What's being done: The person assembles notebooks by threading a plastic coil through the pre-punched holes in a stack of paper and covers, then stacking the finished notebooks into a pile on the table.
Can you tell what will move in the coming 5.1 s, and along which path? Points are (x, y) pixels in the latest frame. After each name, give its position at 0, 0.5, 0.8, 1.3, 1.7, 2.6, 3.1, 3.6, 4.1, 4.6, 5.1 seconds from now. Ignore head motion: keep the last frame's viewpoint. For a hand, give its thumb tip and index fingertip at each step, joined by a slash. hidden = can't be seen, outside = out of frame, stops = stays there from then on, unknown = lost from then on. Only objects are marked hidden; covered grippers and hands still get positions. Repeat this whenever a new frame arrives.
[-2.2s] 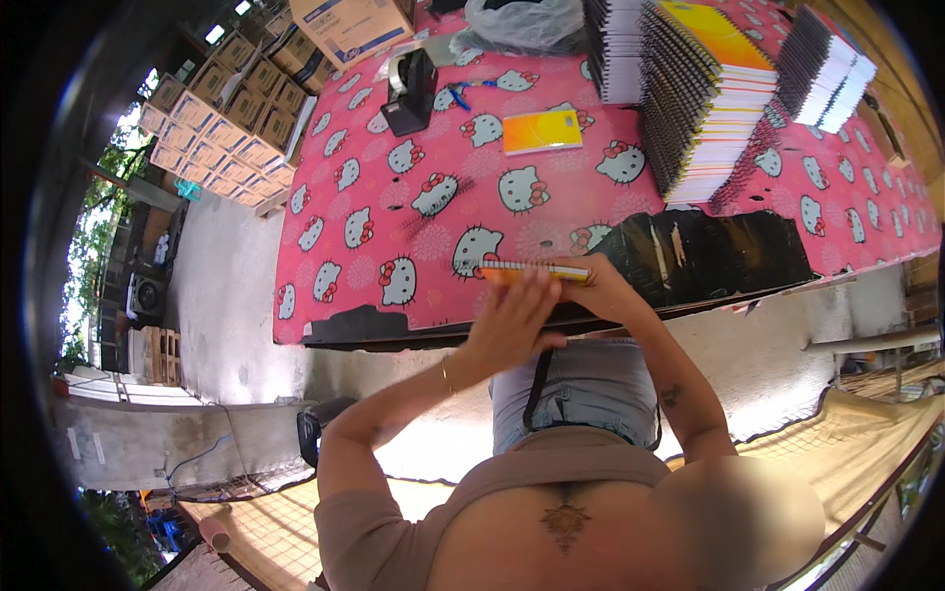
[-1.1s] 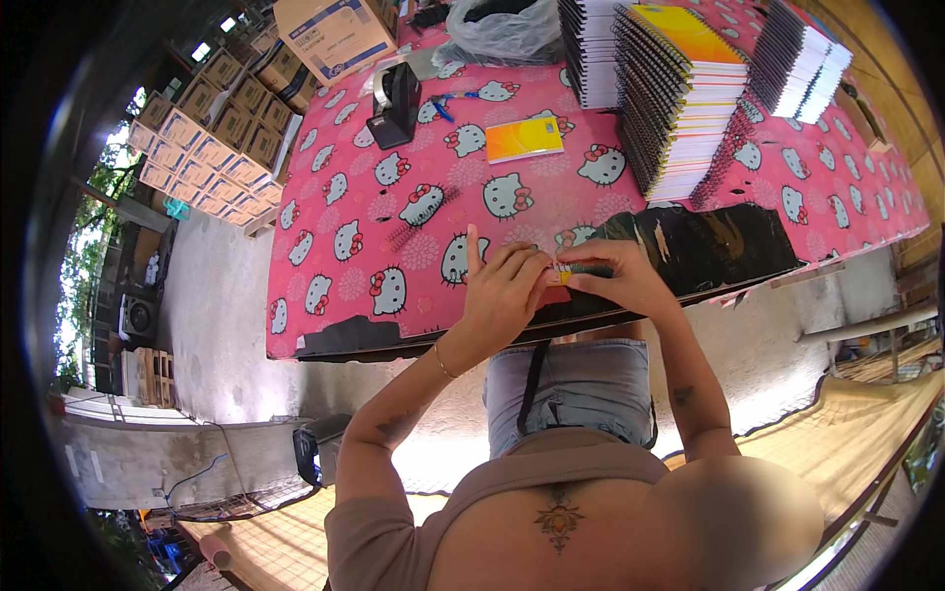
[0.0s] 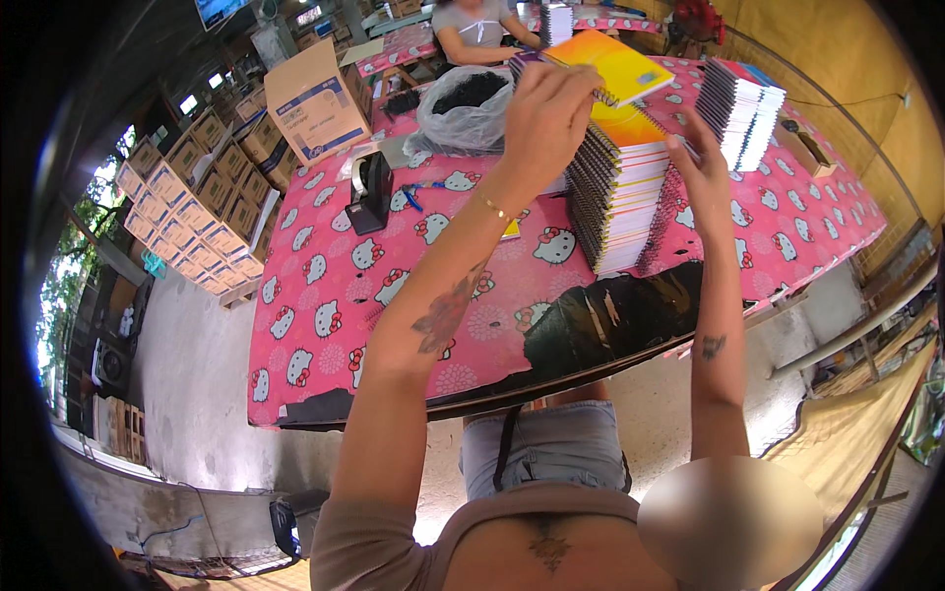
yellow-orange notebook: (611, 68) (613, 118) stops
yellow-orange notebook: (509, 229) (509, 229) (509, 229) (488, 226) (515, 263) (522, 326) (522, 329) (516, 335) (512, 345) (519, 338) (507, 342)
black spiral coil: (585, 83) (589, 122) stops
black spiral coil: (392, 303) (392, 303) (392, 303) (392, 303) (392, 303) (455, 327) (452, 324) (455, 309) (456, 324) (472, 311) (472, 316)
left hand: (576, 106)/(588, 90) (586, 131)/(598, 128) (593, 130)/(601, 123) (484, 224)/(489, 210) (500, 270)/(509, 250) (462, 333)/(462, 315) (459, 329)/(457, 318) (490, 331)/(468, 291) (463, 325)/(460, 313) (492, 339)/(469, 304) (495, 340)/(453, 290)
right hand: (665, 143)/(682, 117) (653, 144)/(653, 124) (652, 143)/(654, 123) (696, 244)/(696, 221) (567, 297)/(571, 267) (534, 332)/(531, 312) (535, 333)/(527, 318) (530, 332)/(521, 320) (524, 342)/(515, 327) (531, 337)/(523, 320) (513, 340)/(507, 323)

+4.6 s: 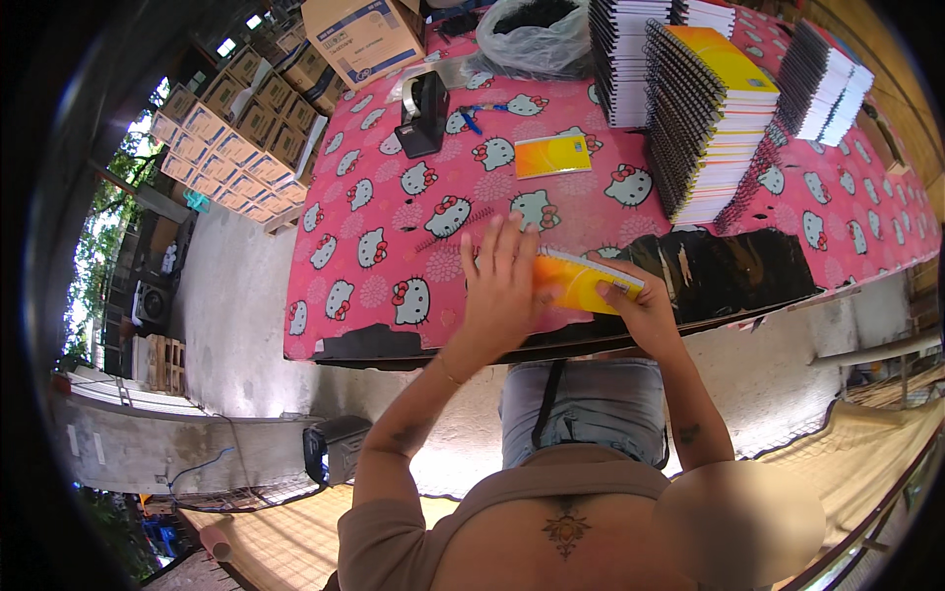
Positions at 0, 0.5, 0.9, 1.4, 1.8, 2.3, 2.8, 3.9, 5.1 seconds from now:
yellow-orange notebook: (585, 284) (572, 286) (572, 291) (571, 297) (569, 297) (572, 284) (575, 278) (579, 280) (707, 84)
black spiral coil: (539, 251) (538, 258) (555, 262) (544, 283) (541, 281) (562, 265) (579, 272) (595, 269) (654, 91)
left hand: (556, 283)/(535, 241) (560, 285)/(518, 224) (568, 311)/(546, 248) (558, 293)/(570, 271) (560, 297)/(565, 276) (575, 302)/(565, 253) (589, 311)/(576, 250) (588, 280)/(585, 265) (541, 184)/(543, 160)
right hand: (600, 286)/(592, 265) (581, 287)/(574, 267) (577, 296)/(568, 278) (581, 300)/(570, 281) (582, 301)/(570, 279) (583, 289)/(573, 265) (581, 285)/(570, 268) (615, 273)/(610, 263) (747, 105)/(766, 54)

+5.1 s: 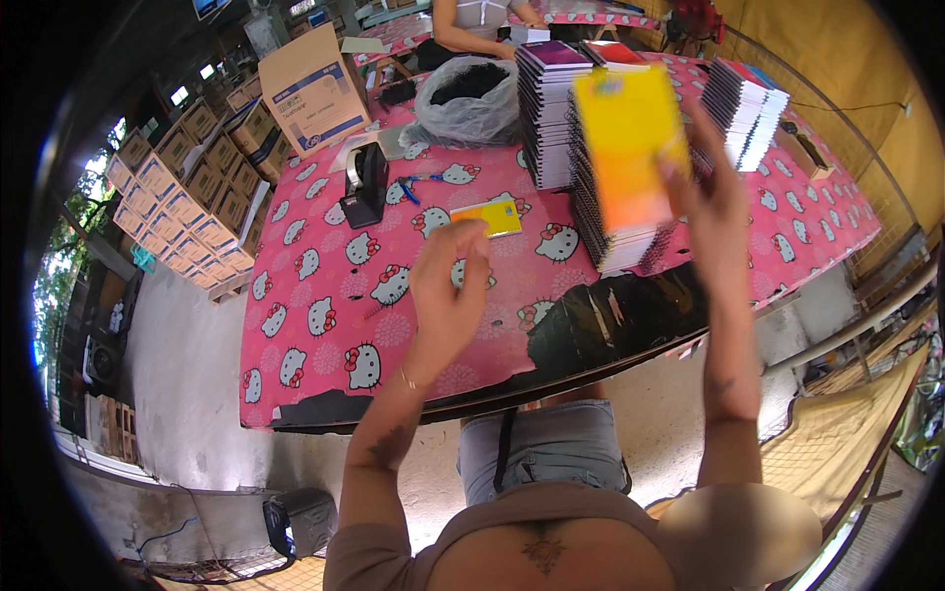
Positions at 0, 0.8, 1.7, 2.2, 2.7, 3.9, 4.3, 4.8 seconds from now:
yellow-orange notebook: (632, 145) (649, 114) stops
yellow-orange notebook: (487, 219) (505, 233) (527, 331) (524, 330) (534, 316) (535, 329) stops
black spiral coil: (586, 155) (625, 118) stops
black spiral coil: (393, 298) (393, 298) (393, 298) (424, 279) (474, 323) (472, 322) (470, 323) (487, 321)
left hand: (489, 244)/(490, 223) (515, 248)/(501, 221) (507, 340)/(496, 304) (420, 286)/(417, 269) (476, 326)/(475, 310) (485, 329)/(487, 317) (485, 330)/(488, 311) (498, 324)/(495, 308)
right hand: (666, 159)/(685, 110) (655, 229)/(651, 180) (541, 335)/(546, 301) (535, 332)/(536, 317) (544, 321)/(540, 307) (550, 332)/(542, 321) stops

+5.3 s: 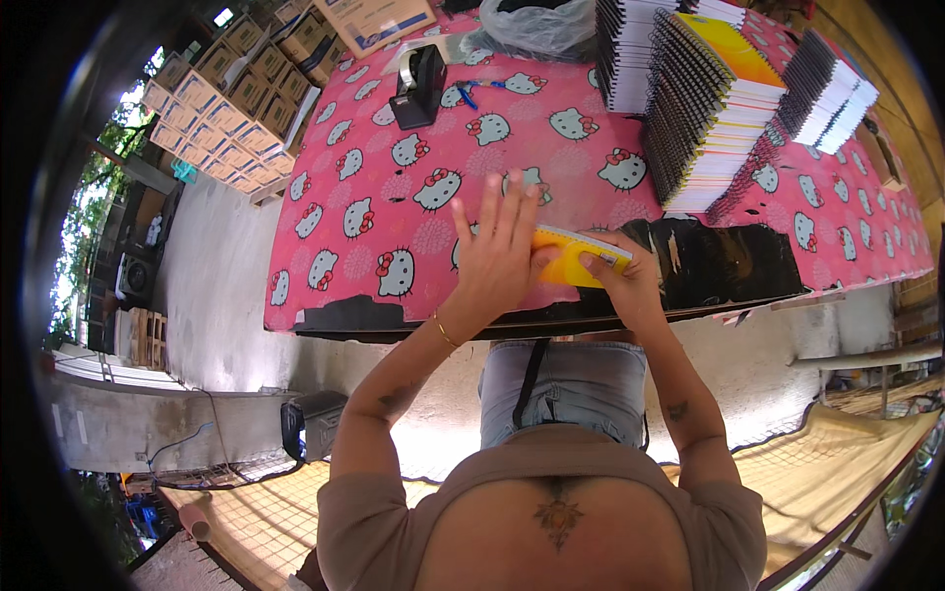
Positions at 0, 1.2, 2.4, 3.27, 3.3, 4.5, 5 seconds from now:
yellow-orange notebook: (576, 257) (550, 254) (555, 248) (556, 258) (555, 259) (574, 246) (577, 237)
black spiral coil: (517, 226) (516, 232) (521, 226) (503, 241) (503, 243) (510, 227) (532, 210)
left hand: (559, 271)/(529, 211) (515, 218)/(516, 229) (513, 220)/(512, 222) (549, 293)/(524, 241) (549, 287)/(521, 234) (587, 288)/(570, 224) (593, 284)/(576, 217)
right hand: (585, 258)/(582, 242) (567, 252)/(561, 235) (565, 248)/(561, 227) (568, 253)/(563, 235) (568, 252)/(563, 234) (588, 253)/(584, 240) (574, 251)/(571, 236)

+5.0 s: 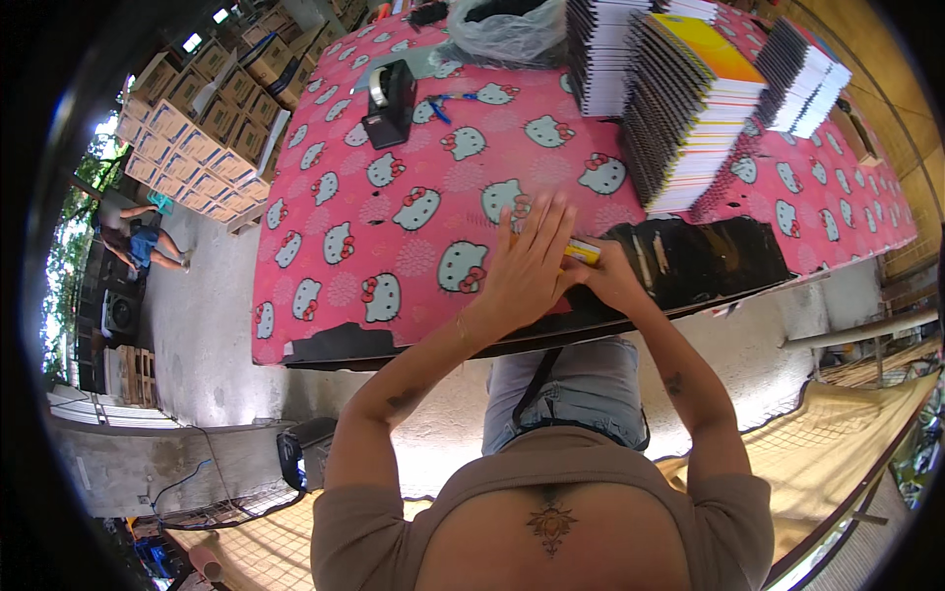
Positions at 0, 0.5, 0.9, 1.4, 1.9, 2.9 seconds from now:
yellow-orange notebook: (565, 247) (542, 257) (542, 258) (543, 263) (541, 264) (534, 259)
black spiral coil: (520, 225) (510, 247) (512, 245) (528, 239) (524, 241) (517, 238)
left hand: (585, 293)/(563, 226) (581, 283)/(570, 233) (591, 282)/(580, 241) (579, 264)/(580, 250) (579, 269)/(577, 252) (568, 268)/(574, 248)
right hand: (563, 261)/(559, 245) (556, 271)/(554, 256) (563, 273)/(560, 259) (602, 262)/(593, 249) (600, 265)/(594, 256) (592, 255)/(590, 245)

